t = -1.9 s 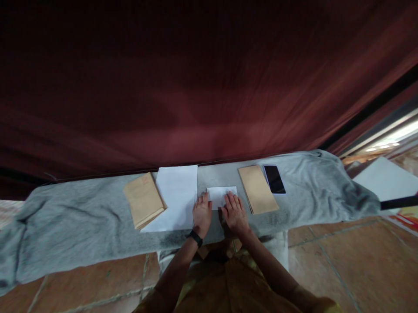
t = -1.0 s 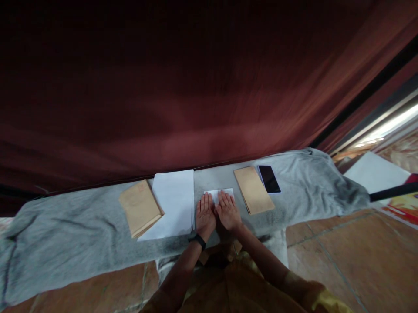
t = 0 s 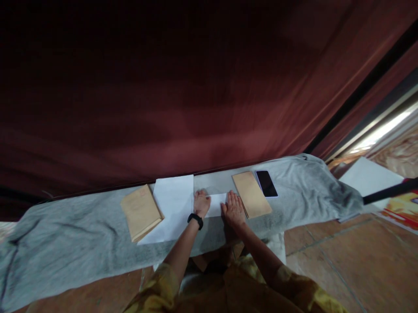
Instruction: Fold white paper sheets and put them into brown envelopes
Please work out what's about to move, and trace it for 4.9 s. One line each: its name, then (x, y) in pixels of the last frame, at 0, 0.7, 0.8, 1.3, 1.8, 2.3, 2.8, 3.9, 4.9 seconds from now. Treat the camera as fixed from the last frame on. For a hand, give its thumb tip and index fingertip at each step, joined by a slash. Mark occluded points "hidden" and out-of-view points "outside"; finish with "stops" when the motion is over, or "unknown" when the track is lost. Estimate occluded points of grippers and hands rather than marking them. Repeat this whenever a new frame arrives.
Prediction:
folded white paper sheet: (217, 205) (219, 189) (217, 194) (217, 209) stops
left hand: (207, 198)/(207, 195) (207, 194)/(210, 195) (205, 204)/(210, 204) (206, 224)/(214, 216) (214, 215)/(210, 203) (221, 216)/(216, 204) (212, 218)/(210, 205) (216, 215)/(211, 204) (214, 203)/(216, 199)
right hand: (223, 205)/(229, 194) (233, 193)/(227, 187) (234, 200)/(225, 194) (229, 217)/(223, 208) (221, 213)/(225, 200) (225, 213)/(226, 201) (217, 215)/(219, 203) (227, 215)/(228, 204) (223, 219)/(225, 205)

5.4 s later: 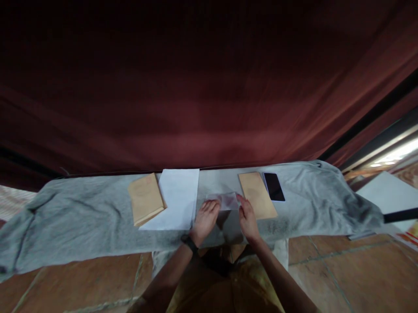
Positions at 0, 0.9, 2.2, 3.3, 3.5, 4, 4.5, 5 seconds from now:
folded white paper sheet: (223, 202) (213, 202) (204, 207) (202, 209) (202, 209) (205, 209) (213, 199) (213, 199)
brown envelope: (146, 198) (146, 198) (146, 198) (143, 197) (144, 199) (143, 205) (187, 196) (186, 201)
left hand: (217, 212)/(222, 209) (219, 214)/(214, 200) (217, 219)/(214, 203) (151, 206)/(146, 203) (142, 207)/(134, 210) (140, 211)/(137, 214) (196, 212)/(192, 214) (195, 211)/(192, 210)
right hand: (241, 209)/(239, 194) (226, 210)/(231, 197) (221, 212)/(223, 199) (212, 215)/(215, 201) (213, 215)/(215, 201) (213, 214)/(215, 201) (208, 209)/(207, 203) (212, 210)/(210, 207)

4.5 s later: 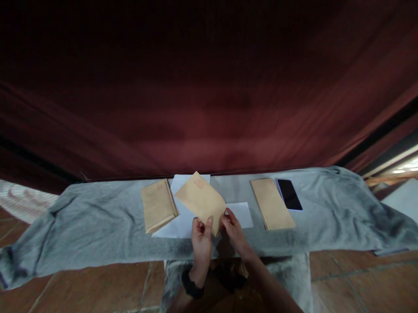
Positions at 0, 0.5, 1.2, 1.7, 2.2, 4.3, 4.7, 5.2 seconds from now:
brown envelope: (201, 202) (200, 207) (216, 217) (218, 235) (222, 235) (215, 241) (200, 230) (200, 229)
left hand: (212, 219)/(207, 221) (210, 218)/(206, 217) (225, 236)/(224, 238) (227, 253)/(231, 220) (232, 251)/(234, 221) (214, 254)/(225, 229) (204, 241)/(204, 215) (203, 242)/(203, 214)
right hand: (222, 216)/(221, 210) (227, 217)/(225, 214) (234, 219)/(230, 217) (236, 233)/(230, 233) (247, 228)/(246, 228) unknown

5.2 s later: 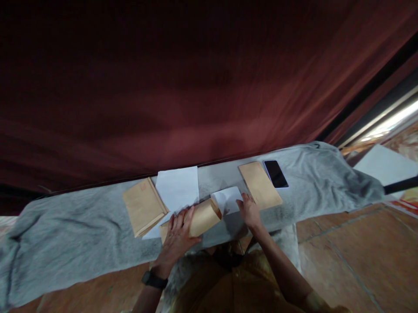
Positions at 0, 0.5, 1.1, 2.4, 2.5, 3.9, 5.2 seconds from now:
folded white paper sheet: (228, 201) (233, 205) (237, 210) (253, 204) (253, 204) hidden hidden
brown envelope: (192, 223) (191, 222) (192, 222) (211, 213) (212, 213) (217, 196) (221, 195)
left hand: (196, 235)/(193, 208) (198, 235)/(193, 207) (198, 234)/(194, 207) (211, 226)/(213, 202) (211, 226)/(214, 202) (229, 215)/(224, 211) unknown
right hand: (239, 201)/(239, 198) (246, 205)/(244, 207) (247, 206)/(243, 210) (235, 212)/(237, 202) (235, 212)/(236, 204) (241, 206)/(238, 207) (240, 214)/(234, 206)

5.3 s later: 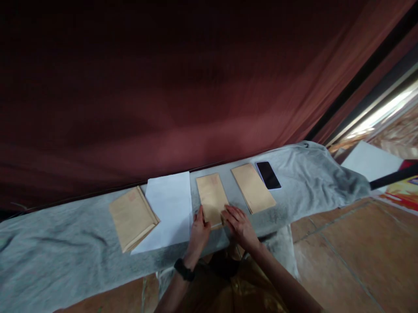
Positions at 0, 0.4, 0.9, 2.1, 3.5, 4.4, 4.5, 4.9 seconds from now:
left hand: (208, 223)/(203, 207) (223, 192)/(221, 180) (222, 214)/(225, 200) (224, 212)/(224, 200) (228, 242)/(224, 221) (225, 240)/(224, 221) (223, 240)/(225, 221) (225, 211)/(225, 196)
right hand: (230, 222)/(222, 213) (228, 224)/(222, 214) (228, 225)/(222, 215) (223, 237)/(219, 223) (222, 217)/(218, 204) (225, 229)/(221, 214) (227, 236)/(223, 221) (229, 235)/(221, 222)

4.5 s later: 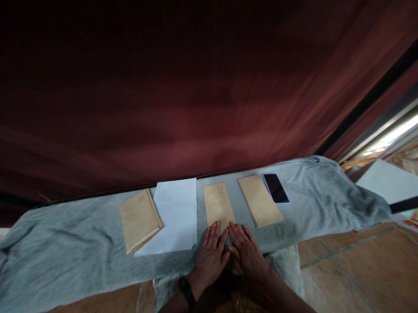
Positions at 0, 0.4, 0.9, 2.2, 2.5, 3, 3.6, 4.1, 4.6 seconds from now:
brown envelope: (219, 209) (219, 208) (219, 208) (229, 205) (225, 206) stops
left hand: (226, 251)/(228, 232) (229, 221)/(230, 206) (227, 210)/(229, 198) unknown
right hand: (230, 248)/(227, 231) (232, 247)/(225, 232) (228, 247)/(226, 230) (233, 227)/(226, 233) (238, 239)/(234, 227) (236, 244)/(235, 226) (240, 240)/(235, 227) (264, 222)/(267, 209) (273, 221)/(277, 212)

